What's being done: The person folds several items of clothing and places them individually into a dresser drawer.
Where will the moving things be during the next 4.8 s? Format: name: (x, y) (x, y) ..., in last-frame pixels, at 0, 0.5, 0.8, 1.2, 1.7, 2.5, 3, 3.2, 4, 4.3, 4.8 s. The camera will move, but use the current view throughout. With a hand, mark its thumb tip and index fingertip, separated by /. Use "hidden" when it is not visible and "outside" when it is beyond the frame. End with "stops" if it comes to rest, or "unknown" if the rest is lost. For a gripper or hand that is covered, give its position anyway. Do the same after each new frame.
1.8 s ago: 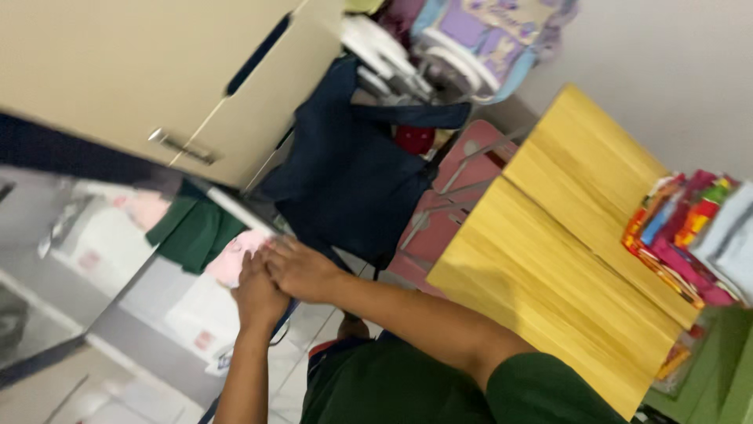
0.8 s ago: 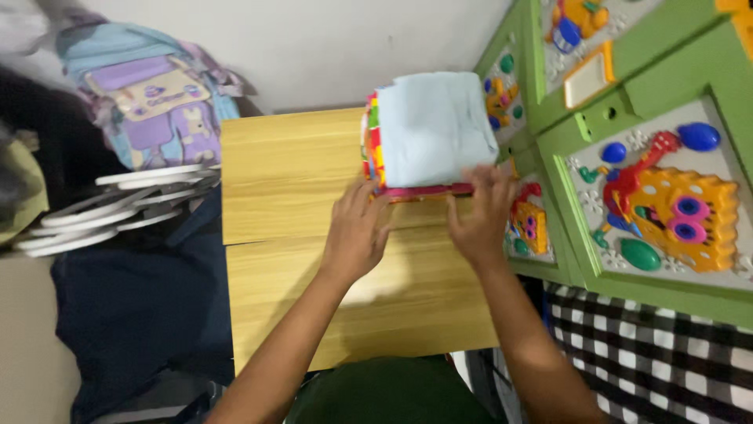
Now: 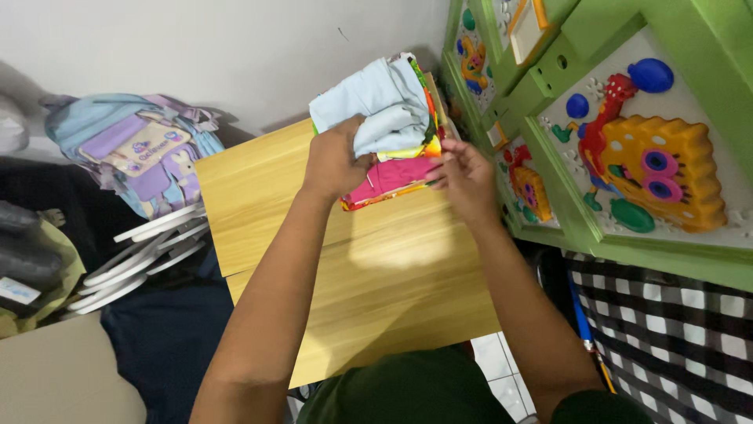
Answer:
light blue folded clothes bundle: (376, 112) (374, 122) (374, 138) (362, 205) (372, 296) (315, 387) outside outside outside outside outside
left hand: (373, 157)/(370, 125) (365, 179)/(373, 143) (376, 199)/(355, 160) (290, 227)/(338, 218) (352, 309)/(343, 289) (297, 421)/(280, 398) outside outside outside outside outside
right hand: (447, 153)/(442, 144) (439, 110)/(404, 113) (392, 158)/(389, 142) (381, 223)/(374, 195) (391, 301)/(387, 285) (329, 376)/(322, 362) outside outside outside outside outside

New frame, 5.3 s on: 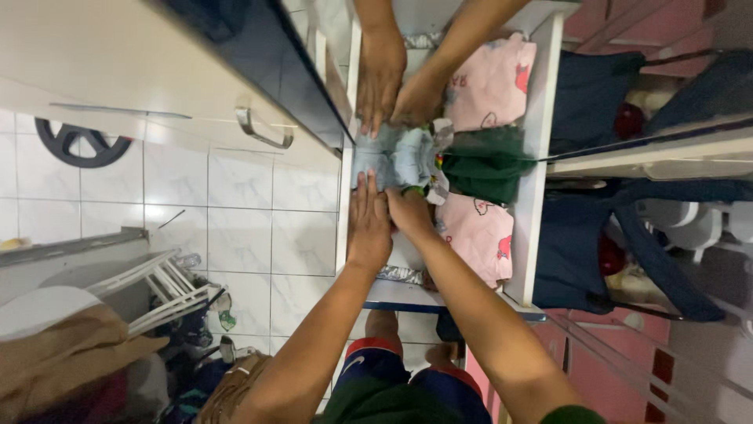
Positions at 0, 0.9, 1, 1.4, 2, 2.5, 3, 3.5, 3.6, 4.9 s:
light blue folded clothes bundle: (398, 172) (350, 157) (351, 156) (385, 162) stops
hot pink folded garment: outside outside outside outside outside outside outside outside outside (673, 307)
left hand: (379, 215)/(381, 185) (358, 157)/(372, 129) (357, 149)/(364, 123) (375, 179)/(367, 128) (584, 303)/(601, 269) outside outside outside outside outside/(742, 323)
right hand: (391, 189)/(391, 199) (414, 192)/(404, 163) (414, 188)/(407, 161) (410, 199)/(404, 165) (614, 340)/(610, 315) outside outside outside outside outside

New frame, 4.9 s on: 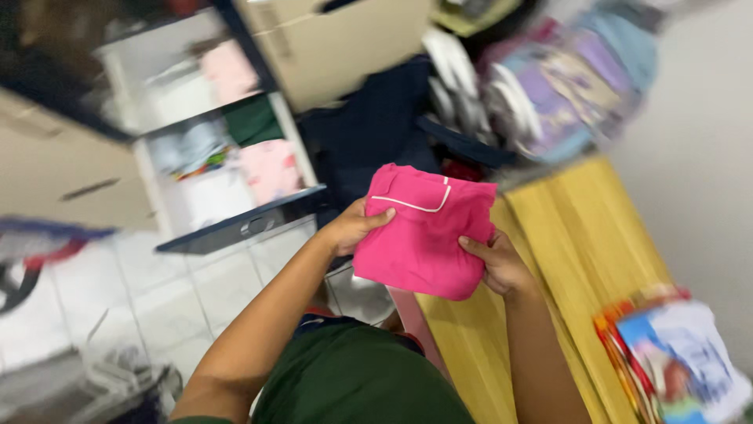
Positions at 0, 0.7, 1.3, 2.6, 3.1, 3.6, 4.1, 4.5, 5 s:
hot pink folded garment: (424, 232) (222, 182) (239, 209) (223, 218) (193, 183) stops
white and blue Milkita print shirt: (682, 363) (682, 363) (682, 363) (682, 363) (682, 363) (682, 363) (682, 363) (700, 323) (703, 325)
left hand: (393, 212)/(400, 199) (197, 181)/(180, 164) (217, 215)/(217, 189) (217, 232)/(221, 202) (228, 205)/(218, 173) (423, 217)/(431, 198) (605, 294)/(610, 291) (665, 304)/(652, 293) (687, 291)/(683, 294)
right hand: (462, 238)/(456, 220) (248, 173)/(253, 161) (258, 216)/(272, 198) (238, 239)/(233, 198) (245, 208)/(244, 182) (444, 242)/(440, 232) (687, 355)/(709, 350) (725, 391)/(728, 395) outside/(746, 399)

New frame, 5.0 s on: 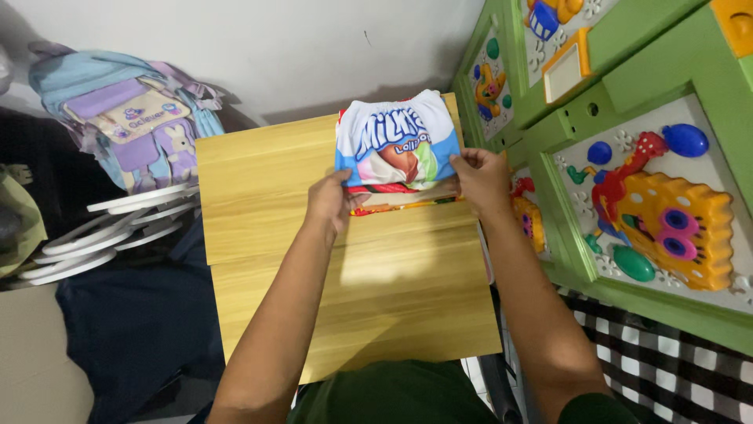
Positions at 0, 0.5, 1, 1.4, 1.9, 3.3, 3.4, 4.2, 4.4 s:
white and blue Milkita print shirt: (397, 144) (394, 141) (392, 136) (395, 137) (402, 168) outside outside outside outside
left hand: (349, 168)/(356, 167) (373, 179)/(364, 182) (374, 158)/(379, 157) (384, 167)/(386, 157) (358, 159)/(375, 163) outside outside outside outside
right hand: (451, 155)/(453, 156) (436, 171)/(444, 176) (444, 162)/(443, 162) (453, 144)/(438, 147) (438, 185)/(432, 173) outside outside outside outside

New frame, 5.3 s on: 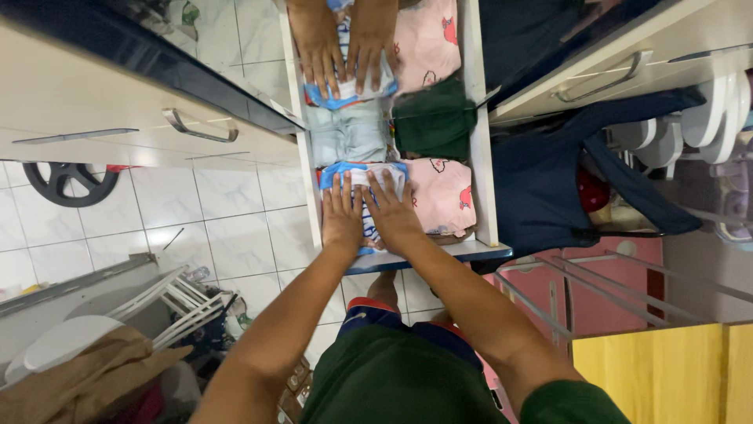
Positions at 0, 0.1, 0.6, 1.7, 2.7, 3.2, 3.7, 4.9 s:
white and blue Milkita print shirt: (365, 203) (369, 200) (360, 209) (369, 160) stops
left hand: (370, 239)/(359, 182) (374, 235)/(364, 178) (366, 252)/(347, 192) outside outside outside outside (750, 369)/(736, 305)
right hand: (375, 243)/(366, 185) (374, 242)/(369, 183) (385, 253)/(365, 192) outside outside outside outside outside

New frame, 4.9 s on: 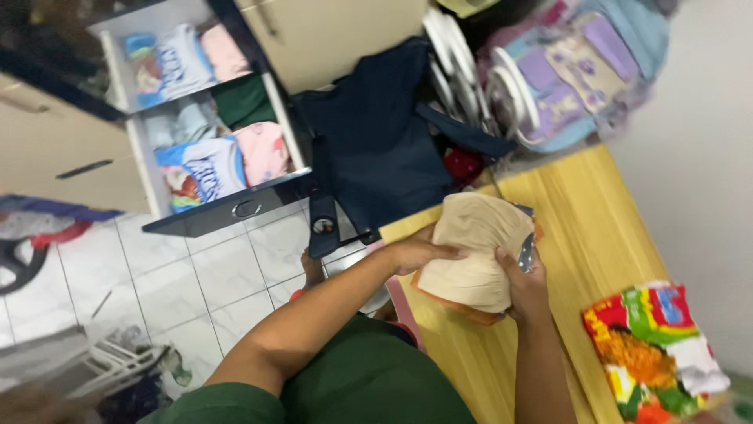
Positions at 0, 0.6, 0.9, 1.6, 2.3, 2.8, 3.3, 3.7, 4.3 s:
beige and orange folded clothes bundle: (476, 253) (332, 207) (265, 213) (205, 242) (199, 227) (193, 202) (172, 201) (168, 194) (178, 204)
left hand: (461, 255)/(461, 220) (308, 205)/(293, 171) (229, 206)/(223, 185) (161, 235)/(152, 216) (153, 213)/(152, 204) (145, 196)/(129, 184) (144, 197)/(134, 180) (152, 202)/(146, 183) (155, 209)/(139, 171)
right hand: (501, 251)/(505, 231) (323, 199)/(335, 165) (251, 202)/(268, 171) (197, 228)/(214, 211) (190, 215)/(204, 200) (193, 174)/(196, 169) (179, 178)/(190, 178) (143, 195)/(141, 188) (158, 199)/(170, 173)

